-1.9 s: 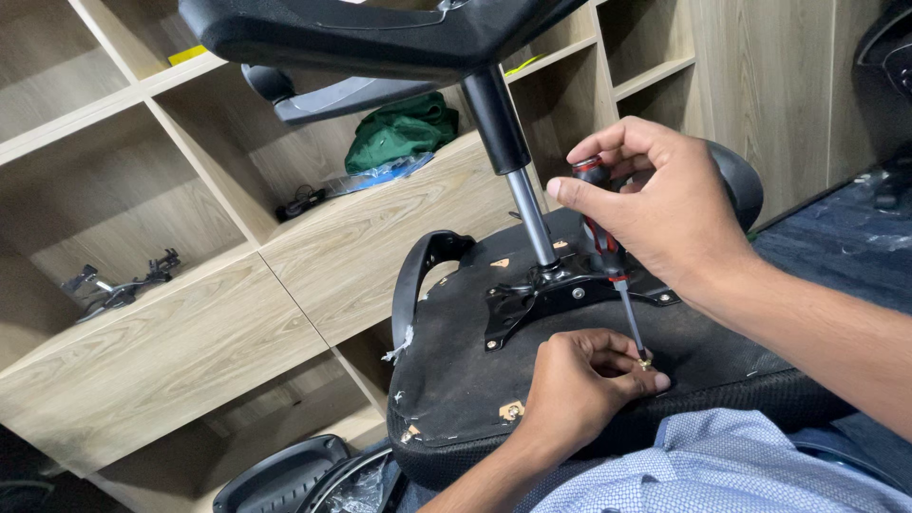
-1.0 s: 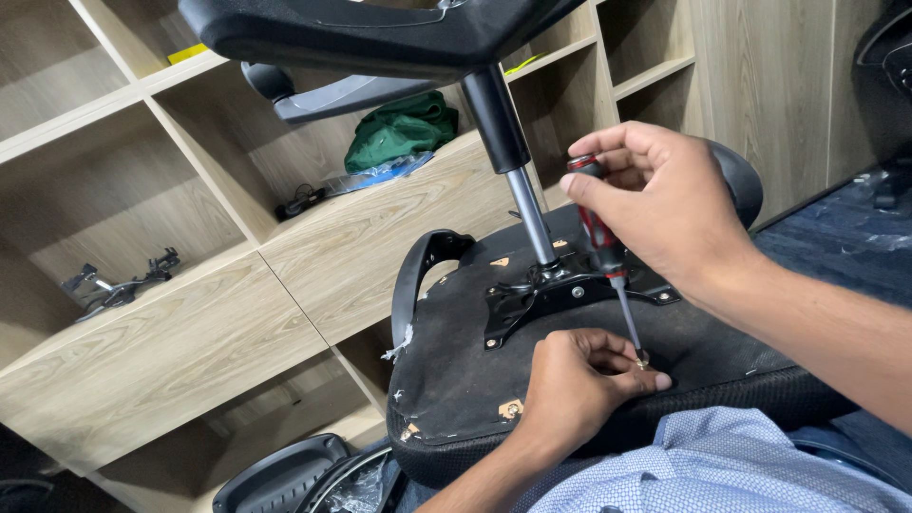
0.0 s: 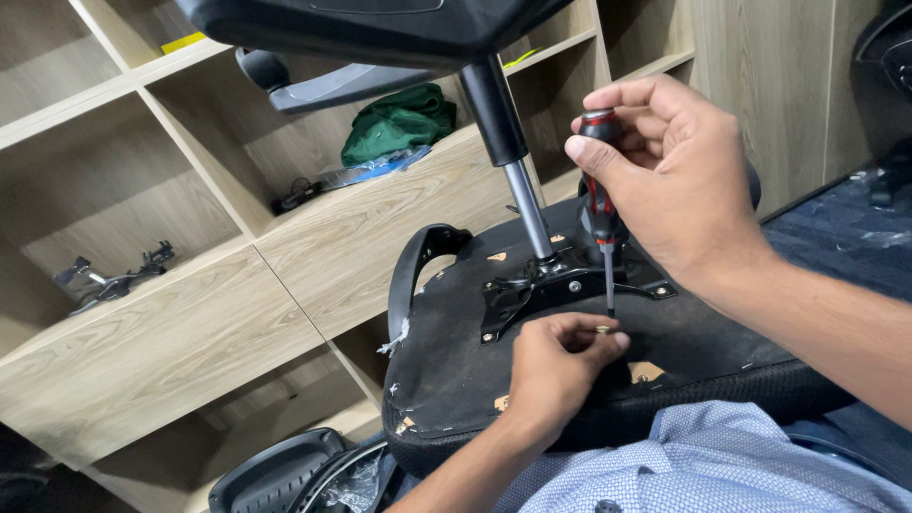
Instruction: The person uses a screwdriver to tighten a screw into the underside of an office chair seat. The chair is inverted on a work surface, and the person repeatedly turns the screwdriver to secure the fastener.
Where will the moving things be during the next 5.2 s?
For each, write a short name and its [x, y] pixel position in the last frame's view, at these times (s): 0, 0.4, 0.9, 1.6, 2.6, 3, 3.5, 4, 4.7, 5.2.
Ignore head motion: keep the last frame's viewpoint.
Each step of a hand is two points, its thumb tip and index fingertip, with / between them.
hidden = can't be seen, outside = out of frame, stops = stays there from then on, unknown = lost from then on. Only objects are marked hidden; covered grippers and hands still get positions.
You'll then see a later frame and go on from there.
red and black screwdriver: [604, 214] [595, 230] [531, 257] [471, 303] [460, 317] [467, 314] [477, 309] [486, 305] stops
brass screw: [603, 331] [574, 344] hidden hidden hidden hidden [538, 347] stops
left hand: [626, 339]/[619, 327] [583, 357]/[564, 325] [489, 354]/[502, 341] [503, 401]/[506, 388] [515, 403]/[507, 398] [515, 405]/[511, 393] [514, 404]/[507, 396] [517, 404]/[503, 397] [520, 406]/[507, 397] [518, 405]/[513, 391]
right hand: [576, 143]/[583, 110] [565, 167]/[572, 135] [506, 188]/[517, 160] [439, 248]/[441, 220] [406, 271]/[420, 247] [438, 245]/[431, 236] [448, 237]/[441, 230] [454, 240]/[456, 233] stops

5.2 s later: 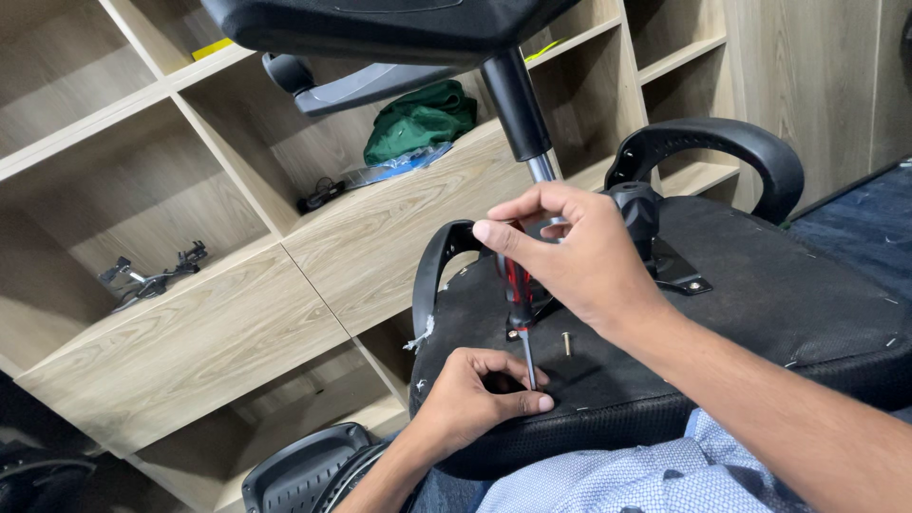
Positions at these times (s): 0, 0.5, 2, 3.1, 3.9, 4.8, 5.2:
right hand: [485, 235]/[489, 228] [493, 231]/[484, 224] [472, 247]/[483, 233] [494, 236]/[482, 221] [480, 237]/[472, 233] [468, 249]/[479, 234] [488, 234]/[484, 206]

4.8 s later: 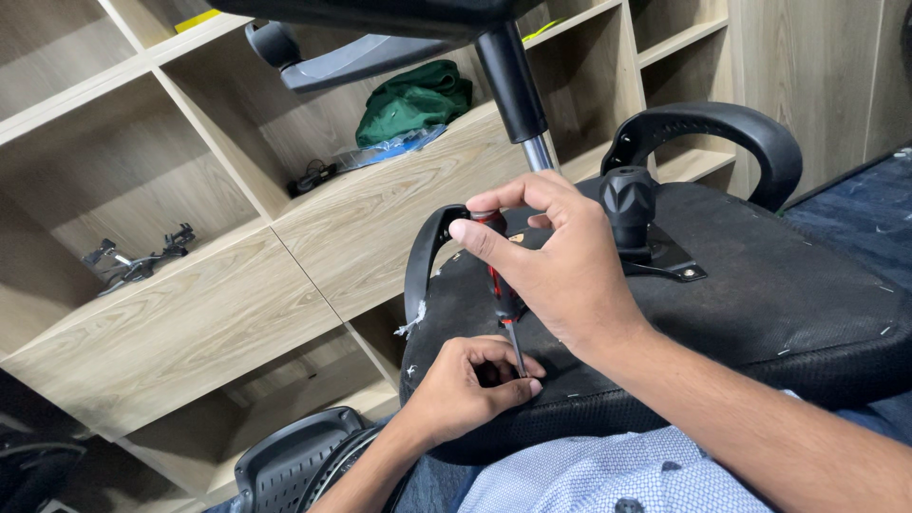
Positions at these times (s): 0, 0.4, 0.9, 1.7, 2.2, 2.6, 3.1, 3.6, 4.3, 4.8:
right hand: [463, 233]/[475, 217] [485, 217]/[481, 188] [465, 223]/[486, 212] [467, 219]/[482, 206] [488, 215]/[478, 203] [475, 217]/[488, 210] [483, 214]/[477, 212] [478, 218]/[483, 220] [471, 222]/[488, 210] [491, 214]/[481, 207]

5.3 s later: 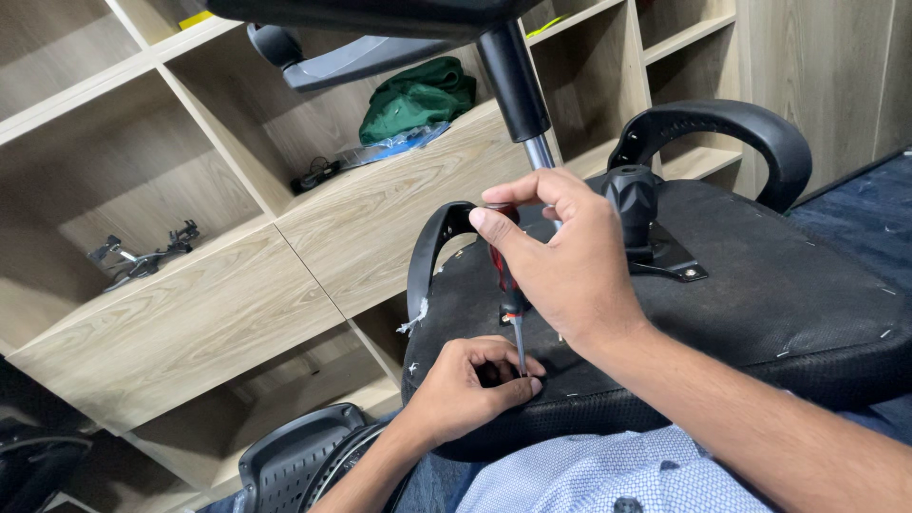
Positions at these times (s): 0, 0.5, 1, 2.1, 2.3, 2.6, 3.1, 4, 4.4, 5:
right hand: [479, 215]/[487, 206] [481, 210]/[482, 210] [490, 200]/[492, 185] [497, 206]/[510, 209] [497, 202]/[506, 200] [510, 197]/[502, 196] [494, 199]/[491, 184] [497, 199]/[482, 194] [467, 216]/[481, 210] [478, 215]/[485, 207]

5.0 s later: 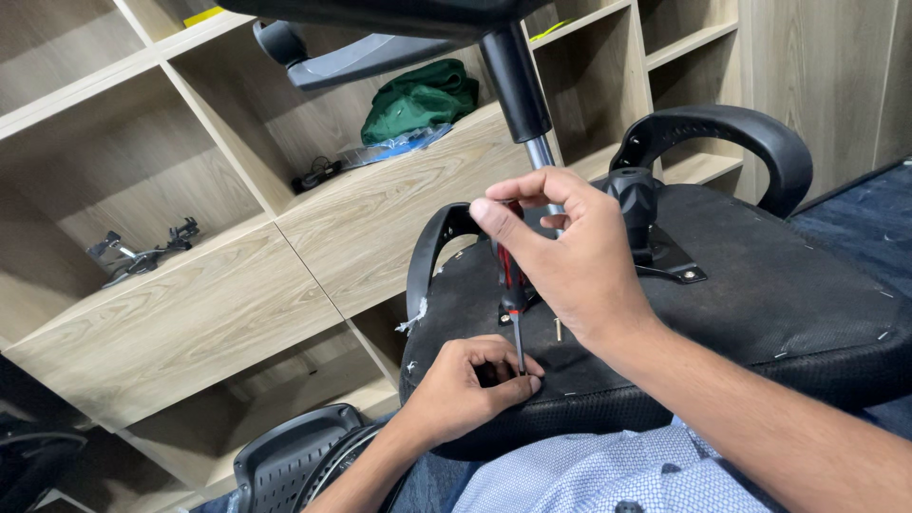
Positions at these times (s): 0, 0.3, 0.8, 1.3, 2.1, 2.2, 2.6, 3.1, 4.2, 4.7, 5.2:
left hand: [533, 385]/[523, 390] [531, 386]/[530, 388] [532, 386]/[522, 390] [531, 385]/[520, 389] [533, 386]/[516, 392] [534, 386]/[516, 394] [535, 390]/[538, 384] [540, 387]/[537, 386] [545, 389]/[535, 394] [546, 388]/[542, 390] [544, 390]/[544, 384]
right hand: [482, 215]/[489, 208] [490, 203]/[490, 189] [486, 216]/[497, 205] [485, 212]/[489, 200] [481, 219]/[497, 206] [484, 213]/[499, 207] [512, 208]/[499, 197] [503, 206]/[506, 198] [491, 217]/[505, 200] [498, 211]/[498, 199] [506, 205]/[511, 193]

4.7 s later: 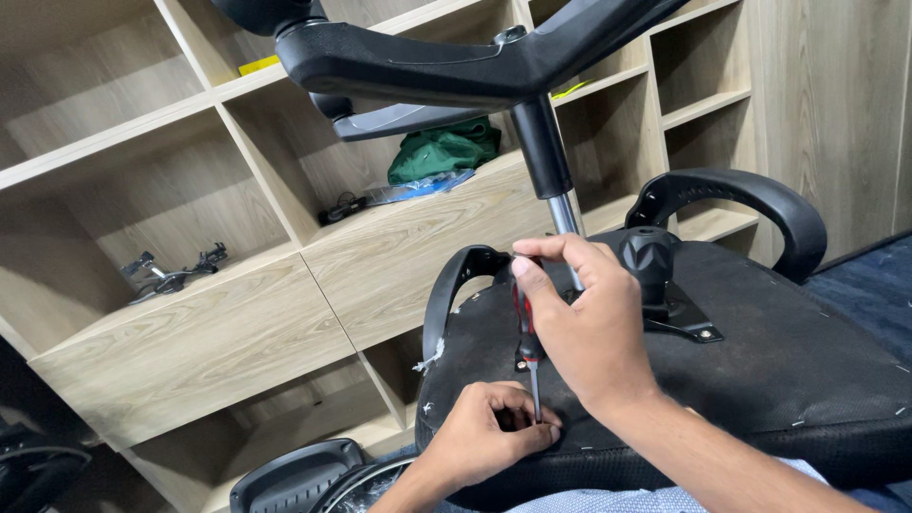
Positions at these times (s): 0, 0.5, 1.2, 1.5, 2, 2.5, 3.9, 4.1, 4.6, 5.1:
left hand: [555, 435]/[550, 436] [552, 436]/[552, 430] [550, 440]/[555, 427] [553, 438]/[554, 429] [554, 437]/[554, 428] [552, 435]/[550, 429] [549, 430]/[547, 426] [547, 429]/[543, 425] [545, 426]/[541, 421] [541, 431]/[536, 420]
right hand: [518, 263]/[518, 251] [526, 258]/[531, 246] [523, 262]/[521, 240] [502, 266]/[518, 255] [537, 253]/[527, 242] [522, 254]/[519, 240] [513, 270]/[527, 256] [518, 268]/[530, 254] [509, 271]/[524, 254] [525, 265]/[526, 248]

